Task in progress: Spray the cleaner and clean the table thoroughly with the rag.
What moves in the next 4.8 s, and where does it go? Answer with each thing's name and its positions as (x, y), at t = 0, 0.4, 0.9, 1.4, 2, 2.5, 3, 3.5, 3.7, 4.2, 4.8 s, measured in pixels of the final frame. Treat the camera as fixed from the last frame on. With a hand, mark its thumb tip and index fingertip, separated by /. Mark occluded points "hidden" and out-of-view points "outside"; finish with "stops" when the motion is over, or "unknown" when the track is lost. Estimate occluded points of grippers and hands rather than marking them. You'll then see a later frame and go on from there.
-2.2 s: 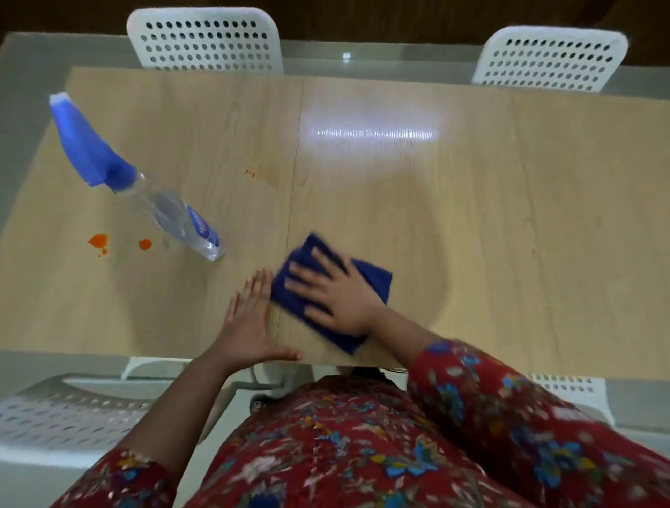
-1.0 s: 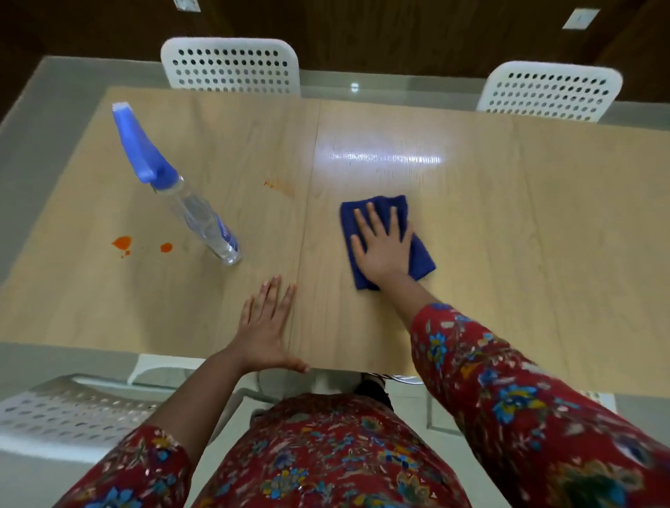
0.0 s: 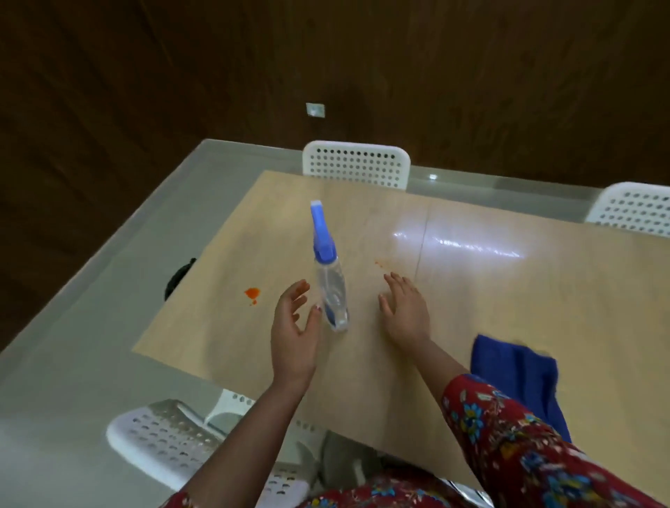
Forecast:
clear spray bottle with blue nozzle: (329, 270) (329, 265) (347, 261) (332, 251) (240, 243) (224, 284) (268, 300) (232, 364) (193, 373) (147, 418) (222, 419)
left hand: (315, 305)/(304, 283) (343, 251)/(314, 227) (377, 206)/(369, 216) (359, 186)/(354, 204) (255, 176)/(253, 196) (249, 209)/(246, 230) (301, 218)/(297, 242) (276, 272)/(269, 297) (234, 274)/(229, 299) (192, 310)/(185, 340) (284, 323)/(275, 344)
right hand: (382, 295)/(388, 276) (387, 300)/(387, 286) (420, 275)/(424, 264) (412, 271)/(419, 263) (343, 298)/(355, 265) (341, 301)/(354, 264) (384, 284)/(397, 270) (349, 330)/(362, 305) (345, 345)/(362, 310) (341, 349)/(360, 311) (378, 308)/(368, 310)

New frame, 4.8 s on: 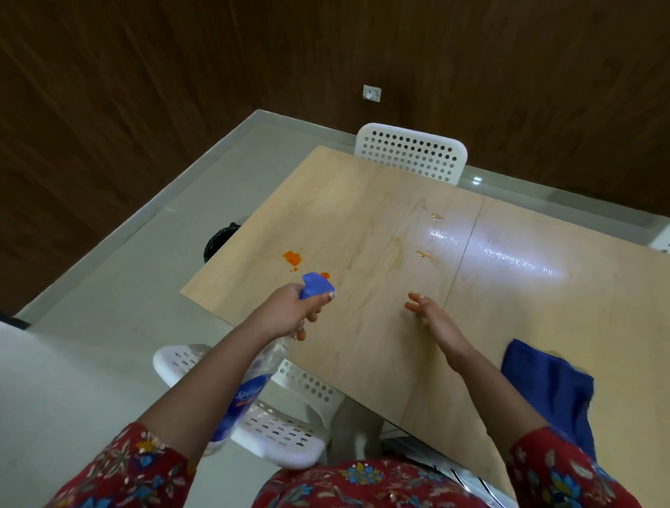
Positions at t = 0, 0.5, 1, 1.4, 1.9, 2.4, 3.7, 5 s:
blue rag: (552, 393) (552, 393) (552, 393) (552, 393) (515, 408) (457, 268) (401, 180) (346, 166)
clear spray bottle with blue nozzle: (267, 364) (333, 306) (523, 257) (627, 279) (579, 305) stops
left hand: (331, 290)/(318, 308) (354, 225)/(355, 241) (401, 245)/(396, 242) (424, 278)/(424, 288) (427, 310)/(427, 318) (413, 259)/(409, 249) (415, 179)/(408, 165) (359, 164)/(354, 152)
right hand: (419, 294)/(407, 295) (342, 350)/(350, 309) (470, 294)/(514, 272) (557, 295)/(619, 292) (510, 352)/(508, 349) (503, 240)/(515, 234) (488, 202)/(502, 195) (419, 191)/(426, 178)

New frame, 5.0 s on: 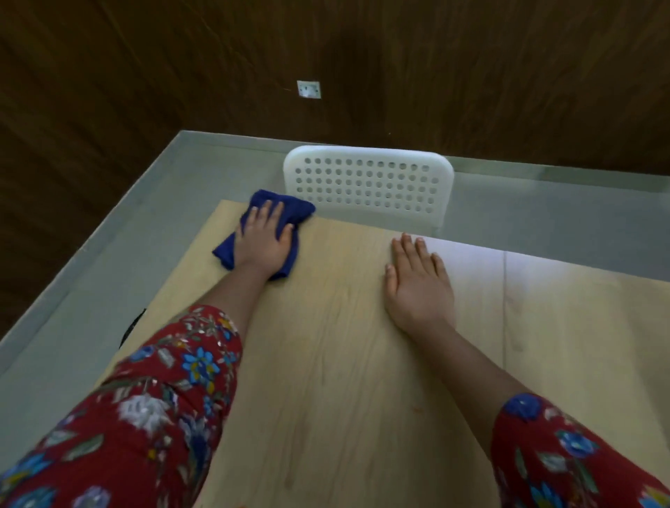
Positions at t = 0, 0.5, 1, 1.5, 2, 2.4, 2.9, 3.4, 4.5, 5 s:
blue rag: (265, 233) (197, 273) (284, 284) (298, 290) (236, 225) (289, 250) (382, 268) (357, 332) (100, 464) (158, 486)
left hand: (287, 224)/(276, 203) (218, 260)/(208, 236) (305, 283)/(300, 252) (316, 292)/(319, 260) (259, 215)/(248, 194) (313, 241)/(299, 215) (412, 265)/(403, 233) (388, 320)/(372, 285) (133, 434)/(122, 396) (195, 481)/(197, 424)
right hand: (392, 264)/(400, 235) (391, 264)/(400, 236) (389, 266)/(397, 238) (389, 269)/(396, 238) (387, 269)/(395, 237) (394, 259)/(402, 232) (577, 311)/(562, 282) (550, 307)/(528, 281) (382, 362)/(397, 318) (381, 360)/(394, 320)

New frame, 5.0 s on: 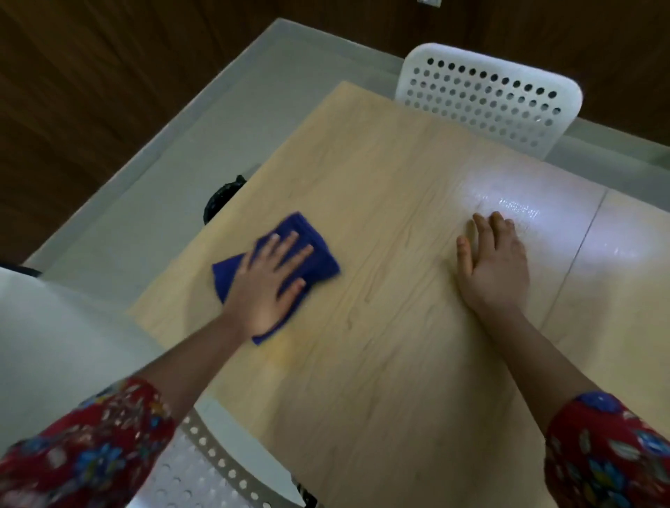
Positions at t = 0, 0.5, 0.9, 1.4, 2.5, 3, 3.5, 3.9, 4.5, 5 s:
blue rag: (275, 274) (319, 283) (428, 318) (437, 402) (237, 306) (190, 329) (312, 396) (440, 502) outside (419, 487)
left hand: (299, 281)/(304, 248) (340, 291)/(349, 257) (451, 335)/(465, 299) (461, 429)/(477, 385) (262, 318)/(267, 281) (216, 325)/(209, 291) (347, 413)/(340, 362) outside/(466, 450) (442, 506)/(423, 474) (382, 457)/(394, 445)
right hand: (464, 239)/(481, 217) (515, 235)/(502, 222) (602, 331)/(579, 311) (614, 354)/(578, 330) (353, 309)/(350, 294) (357, 305)/(350, 290) (504, 456)/(487, 439) outside outside outside/(463, 485)

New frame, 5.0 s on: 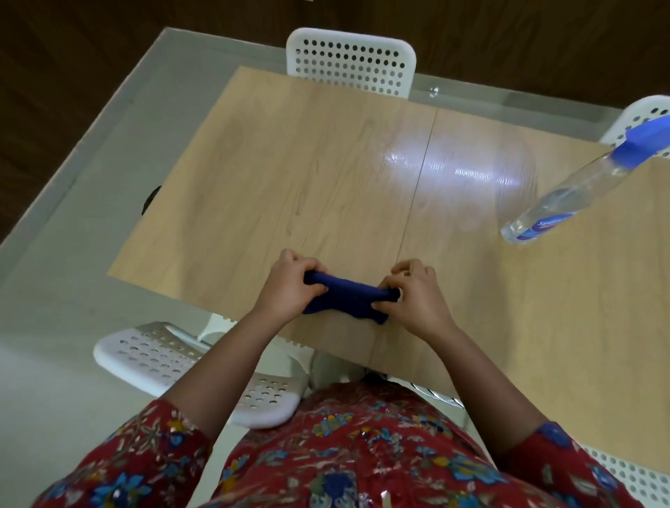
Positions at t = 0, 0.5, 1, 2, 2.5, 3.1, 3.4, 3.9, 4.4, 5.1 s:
blue rag: (350, 296) (414, 180) (419, 165) (304, 145) (227, 161) (265, 116) (284, 136) (216, 178) (321, 174) (180, 278)
left hand: (324, 287)/(328, 276) (334, 184)/(330, 174) (303, 154)/(291, 139) (262, 156)/(250, 133) (209, 195)/(201, 179) (216, 193)/(213, 176) (214, 194)/(212, 178) (187, 187)/(165, 168) (201, 249)/(179, 232) (139, 296)/(123, 278)
right hand: (375, 301)/(376, 289) (392, 186)/(405, 194) (410, 152)/(424, 131) (289, 138)/(290, 122) (211, 156)/(208, 142) (251, 107)/(258, 92) (268, 130)/(272, 116) (199, 176)/(193, 159) (307, 164)/(319, 151) (166, 286)/(147, 272)

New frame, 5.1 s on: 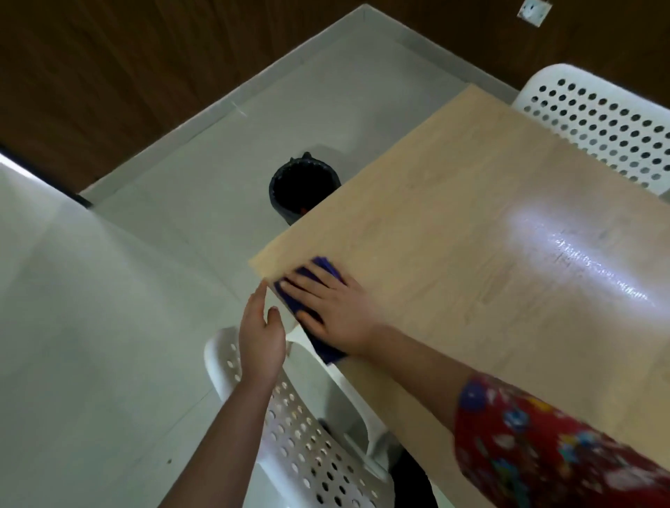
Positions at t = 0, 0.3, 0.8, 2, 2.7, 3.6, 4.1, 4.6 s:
blue rag: (318, 308) (403, 209) (465, 296) outside outside outside outside outside
left hand: (270, 308)/(262, 277) (271, 321)/(266, 288) (315, 351)/(295, 312) (418, 377)/(420, 328) (413, 433)/(436, 395) (457, 491)/(474, 451) (416, 457)/(429, 432) outside/(480, 491)
right hand: (302, 312)/(288, 283) (386, 196)/(389, 175) (452, 287)/(450, 259) outside outside/(652, 482) outside/(566, 480) outside/(545, 486) outside

